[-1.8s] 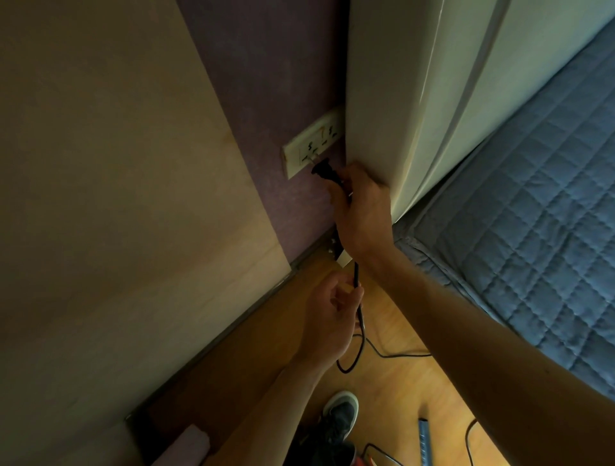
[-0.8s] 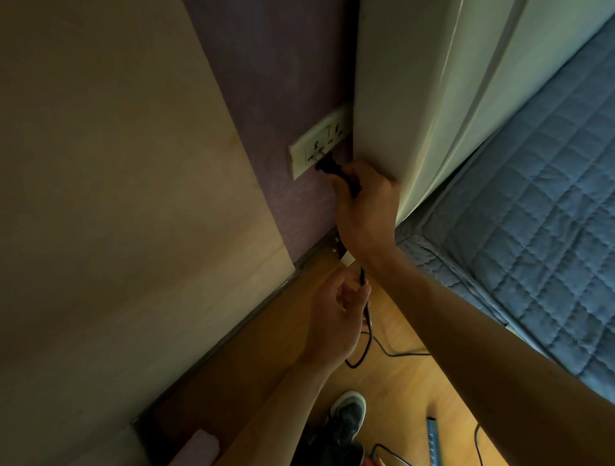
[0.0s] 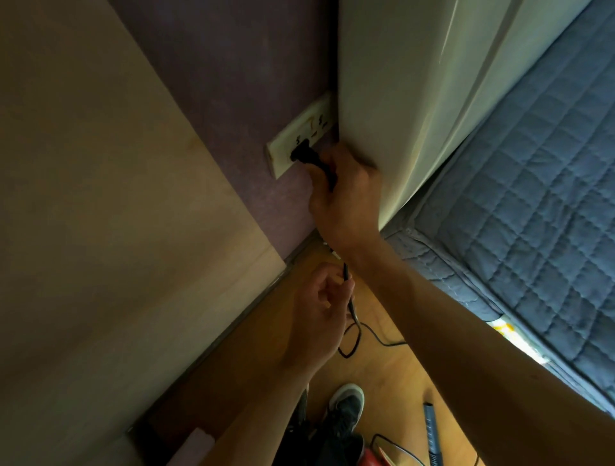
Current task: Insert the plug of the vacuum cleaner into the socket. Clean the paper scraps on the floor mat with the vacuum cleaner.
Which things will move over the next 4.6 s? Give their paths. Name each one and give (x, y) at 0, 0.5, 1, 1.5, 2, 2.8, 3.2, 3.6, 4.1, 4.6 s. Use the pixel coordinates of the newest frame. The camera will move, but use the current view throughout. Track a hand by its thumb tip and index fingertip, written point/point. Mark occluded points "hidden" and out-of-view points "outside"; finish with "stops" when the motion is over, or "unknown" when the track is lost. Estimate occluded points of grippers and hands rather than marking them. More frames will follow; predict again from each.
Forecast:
left hand: (348, 284)/(351, 289) (347, 282)/(346, 288) (364, 286)/(342, 264) (449, 321)/(412, 255) outside unknown
right hand: (319, 165)/(324, 162) (317, 165)/(320, 163) (354, 217)/(353, 177) (532, 374)/(541, 294) outside unknown

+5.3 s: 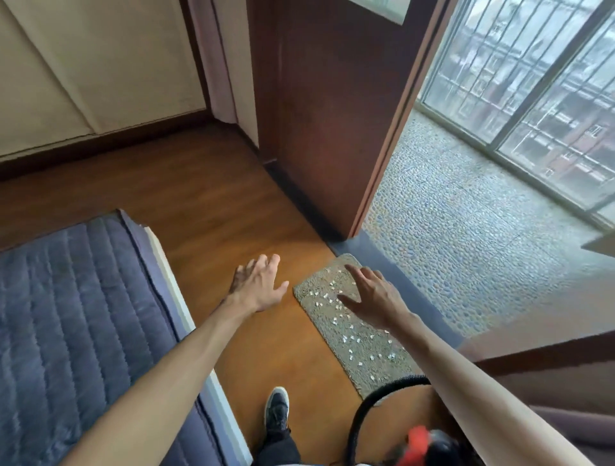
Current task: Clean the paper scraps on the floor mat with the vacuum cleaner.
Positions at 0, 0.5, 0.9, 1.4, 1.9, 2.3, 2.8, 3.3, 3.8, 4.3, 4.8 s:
black ribbed vacuum hose with nozzle: (356, 428) (356, 428) (356, 428) (356, 428) (356, 428) (356, 428) (356, 428) (356, 428) (356, 428) (356, 428) (350, 448)
left hand: (288, 280)/(276, 260) (294, 254)/(287, 238) (335, 247)/(330, 231) (422, 258)/(420, 242) (481, 307)/(488, 292) (495, 340)/(511, 336) (493, 444)/(518, 452) outside (390, 449)/(402, 453) (371, 422)/(381, 427) (360, 416)/(371, 427)
right hand: (338, 293)/(349, 258) (330, 265)/(345, 239) (374, 266)/(392, 245) (454, 290)/(475, 279) (495, 352)/(523, 355) (499, 394)/(527, 412) outside outside (369, 461)/outside (355, 435)/(353, 448) (360, 450)/(347, 450)

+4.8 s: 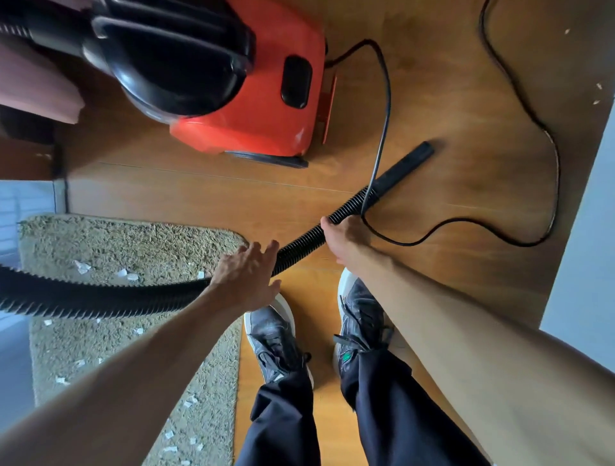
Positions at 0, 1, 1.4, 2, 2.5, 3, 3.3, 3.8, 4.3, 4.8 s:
black ribbed vacuum hose with nozzle: (332, 223) (248, 301) (166, 226) hidden outside outside outside outside (130, 437) (160, 396)
red and black vacuum cleaner body: (216, 72) (216, 72) (216, 72) (198, 46) (209, 63) (202, 80) (207, 101) (226, 105) stops
left hand: (284, 275)/(276, 235) (118, 384)/(141, 327) (146, 408)/(98, 356) outside outside/(73, 438) outside outside outside outside/(102, 462) (186, 421)/(135, 403)
right hand: (324, 216)/(340, 227) (246, 278)/(285, 264) outside unknown

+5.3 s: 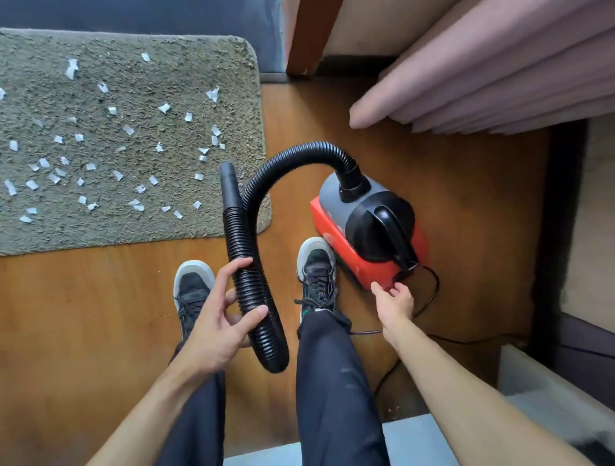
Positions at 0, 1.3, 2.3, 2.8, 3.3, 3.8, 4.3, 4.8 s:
black ribbed vacuum hose with nozzle: (244, 259) (229, 255) (211, 269) (210, 264) (204, 266) (173, 274) (154, 278) (147, 271)
left hand: (268, 308)/(255, 261) (253, 310)/(240, 263) (220, 315)/(209, 275) (221, 309)/(208, 265) (212, 311)/(199, 268) (186, 317)/(169, 275) (169, 320)/(151, 279) (161, 314)/(144, 272)
right hand: (372, 283)/(389, 283) (211, 230)/(206, 206) (203, 256)/(213, 228) (204, 248)/(213, 222) (198, 250)/(207, 224) (163, 260)/(172, 233) (143, 265)/(152, 237) (135, 260)/(142, 230)

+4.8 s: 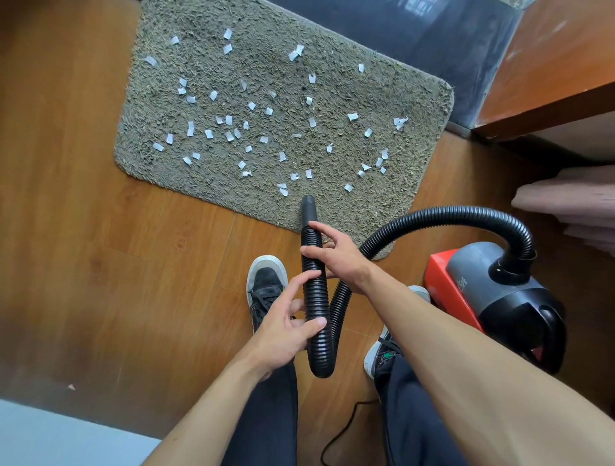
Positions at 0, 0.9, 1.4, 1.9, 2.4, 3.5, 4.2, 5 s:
black ribbed vacuum hose with nozzle: (313, 267) (349, 257) (356, 247) (356, 235) (366, 240) (373, 223) (355, 194) (389, 182)
red and black vacuum cleaner body: (498, 302) (498, 302) (498, 302) (498, 302) (498, 302) (498, 302) (498, 302) (484, 299)
left hand: (326, 319)/(323, 271) (355, 307)/(362, 262) (361, 291)/(370, 248) (359, 277)/(369, 236) (366, 279)/(380, 240) (376, 259)/(390, 221) (355, 232)/(370, 190) (390, 222)/(413, 177)
right hand: (301, 250)/(307, 222) (340, 238)/(350, 211) (349, 226)/(361, 202) (350, 214)/(364, 191) (361, 219)/(370, 197) (369, 200)/(379, 177) (349, 172)/(360, 148) (383, 166)/(390, 143)

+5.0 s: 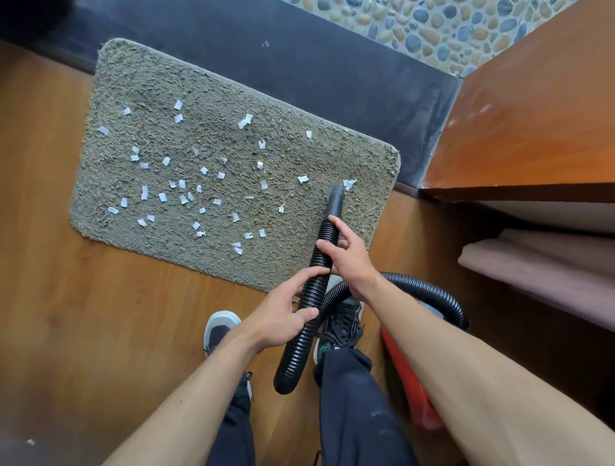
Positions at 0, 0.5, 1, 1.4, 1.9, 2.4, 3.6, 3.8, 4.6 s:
black ribbed vacuum hose with nozzle: (320, 264) (336, 259) (331, 254) (318, 251) (285, 251) (293, 260) (269, 207) (255, 206) (257, 198)
left hand: (316, 309)/(334, 268) (330, 302)/(351, 264) (326, 296)/(345, 259) (316, 295)/(331, 255) (286, 297)/(293, 254) (293, 306)/(301, 262) (273, 250)/(275, 204) (260, 248)/(259, 206) (260, 236)/(259, 195)
right hand: (318, 244)/(328, 217) (334, 239)/(345, 214) (329, 233)/(339, 208) (313, 232)/(321, 206) (278, 234)/(282, 205) (287, 242)/(292, 212) (262, 189)/(267, 159) (246, 190)/(247, 161) (249, 180)/(252, 151)

